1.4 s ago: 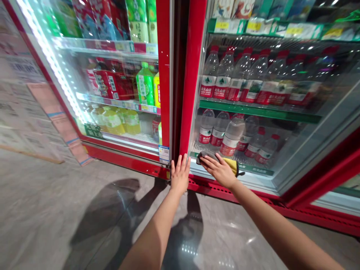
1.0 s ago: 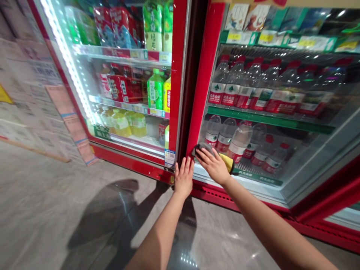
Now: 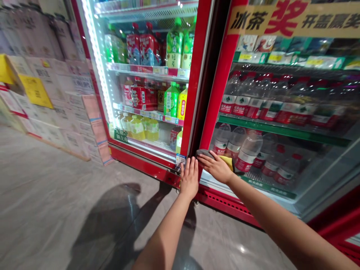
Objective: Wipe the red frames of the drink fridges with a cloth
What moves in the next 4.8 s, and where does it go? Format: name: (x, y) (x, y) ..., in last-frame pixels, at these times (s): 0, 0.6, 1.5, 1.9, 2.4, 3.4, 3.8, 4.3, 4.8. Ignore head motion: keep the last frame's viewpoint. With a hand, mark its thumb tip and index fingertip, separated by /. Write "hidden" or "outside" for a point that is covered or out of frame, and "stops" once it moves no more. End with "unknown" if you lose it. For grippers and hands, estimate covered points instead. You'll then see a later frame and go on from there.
gray and yellow cleaning cloth: (215, 160) (222, 152) (244, 165) (262, 172) (283, 171) (334, 183) (341, 174) (332, 170) (316, 164)
left hand: (194, 176)/(197, 160) (197, 173)/(200, 156) (216, 173)/(223, 156) (233, 170)/(241, 153) (258, 172)/(269, 155) (273, 182)/(290, 165) (270, 180)/(286, 163) (265, 177)/(279, 159) (259, 174)/(270, 155)
right hand: (204, 167)/(197, 163) (214, 160)/(204, 150) (237, 169)/(228, 157) (255, 176)/(243, 165) (272, 177)/(262, 162) (318, 187)/(342, 171) (328, 178)/outside (319, 173)/(341, 153) (294, 167)/(307, 149)

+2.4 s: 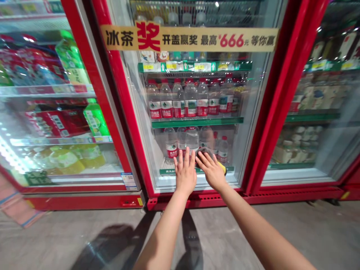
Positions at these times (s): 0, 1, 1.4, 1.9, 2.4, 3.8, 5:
gray and yellow cleaning cloth: (211, 160) (242, 156) (243, 148) (236, 147) (226, 146) (210, 153) (160, 152)
left hand: (192, 169)/(193, 151) (207, 171)/(211, 153) (205, 170)/(209, 153) (200, 170)/(204, 152) (195, 169)/(197, 151) (165, 174)/(166, 155) (147, 180)/(143, 163)
right hand: (206, 168)/(195, 158) (237, 162)/(241, 146) (239, 153)/(247, 136) (233, 152)/(235, 134) (217, 153)/(217, 137) (204, 158)/(198, 146) (153, 162)/(141, 158)

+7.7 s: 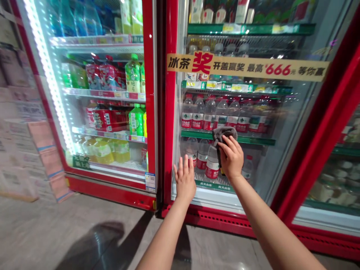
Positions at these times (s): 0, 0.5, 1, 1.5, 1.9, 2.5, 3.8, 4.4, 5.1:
gray and yellow cleaning cloth: (224, 143) (236, 155) (264, 158) (280, 169) (308, 154) (295, 159) (261, 154) (219, 148) (195, 141)
left hand: (188, 177)/(191, 159) (200, 174)/(206, 155) (219, 171)/(221, 153) (227, 174)/(231, 157) (230, 173)/(234, 157) (224, 175)/(230, 158) (201, 175)/(204, 155) (189, 175)/(191, 155) (172, 172)/(170, 152)
right hand: (221, 150)/(216, 145) (233, 169)/(226, 155) (253, 172)/(256, 156) (273, 181)/(271, 164) (294, 170)/(292, 154) (282, 174)/(280, 154) (250, 160)/(258, 147) (216, 158)/(205, 146) (185, 150)/(177, 145)

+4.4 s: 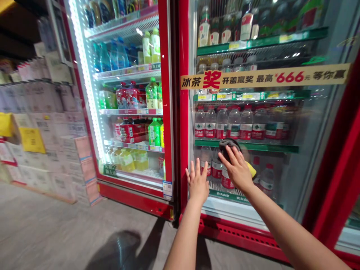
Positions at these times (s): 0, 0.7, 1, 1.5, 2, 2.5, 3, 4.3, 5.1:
gray and yellow cleaning cloth: (235, 155) (210, 149) (202, 158) (198, 160) (201, 148) (219, 147) (251, 147) (304, 171) (328, 188)
left hand: (206, 183)/(207, 163) (189, 179)/(187, 160) (185, 179)/(180, 161) (181, 178)/(176, 162) (185, 176)/(179, 159) (194, 176)/(189, 158) (209, 177)/(206, 159) (238, 184)/(242, 165) (242, 184)/(246, 166)
right hand: (232, 165)/(221, 154) (201, 158)/(193, 153) (192, 165)/(183, 161) (187, 169)/(181, 166) (194, 157)/(185, 150) (214, 154)/(203, 144) (244, 152)/(234, 141) (295, 182)/(300, 161) (321, 194)/(321, 174)

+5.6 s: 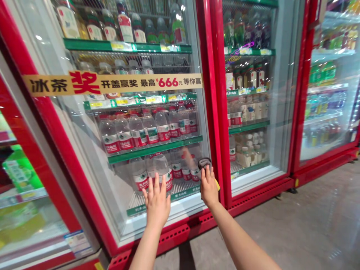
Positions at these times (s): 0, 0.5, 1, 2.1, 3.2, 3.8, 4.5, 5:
gray and yellow cleaning cloth: (208, 170) (201, 168) (199, 168) (216, 161) (207, 159) (204, 144) (173, 152) (154, 163)
right hand: (206, 181)/(201, 167) (201, 180)/(197, 163) (198, 178)/(191, 166) (216, 171)/(211, 157) (206, 175)/(205, 158) (201, 156)/(199, 138) (173, 162)/(162, 152) (152, 171)/(133, 169)

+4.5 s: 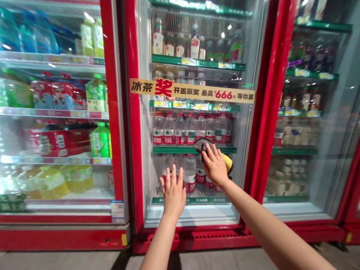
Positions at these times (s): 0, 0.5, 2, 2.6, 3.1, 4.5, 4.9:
gray and yellow cleaning cloth: (213, 154) (196, 159) (157, 156) (155, 150) (167, 145) (229, 152) (254, 151)
left hand: (183, 188)/(182, 168) (165, 189)/(164, 169) (138, 191)/(130, 170) (142, 190)/(134, 171) (150, 188)/(142, 169) (198, 183)/(202, 163) (214, 171)/(222, 154)
right hand: (210, 163)/(203, 151) (192, 165)/(179, 159) (144, 168)/(134, 164) (144, 156)/(134, 153) (158, 154)/(147, 149) (227, 156)/(220, 141) (250, 157)/(243, 147)

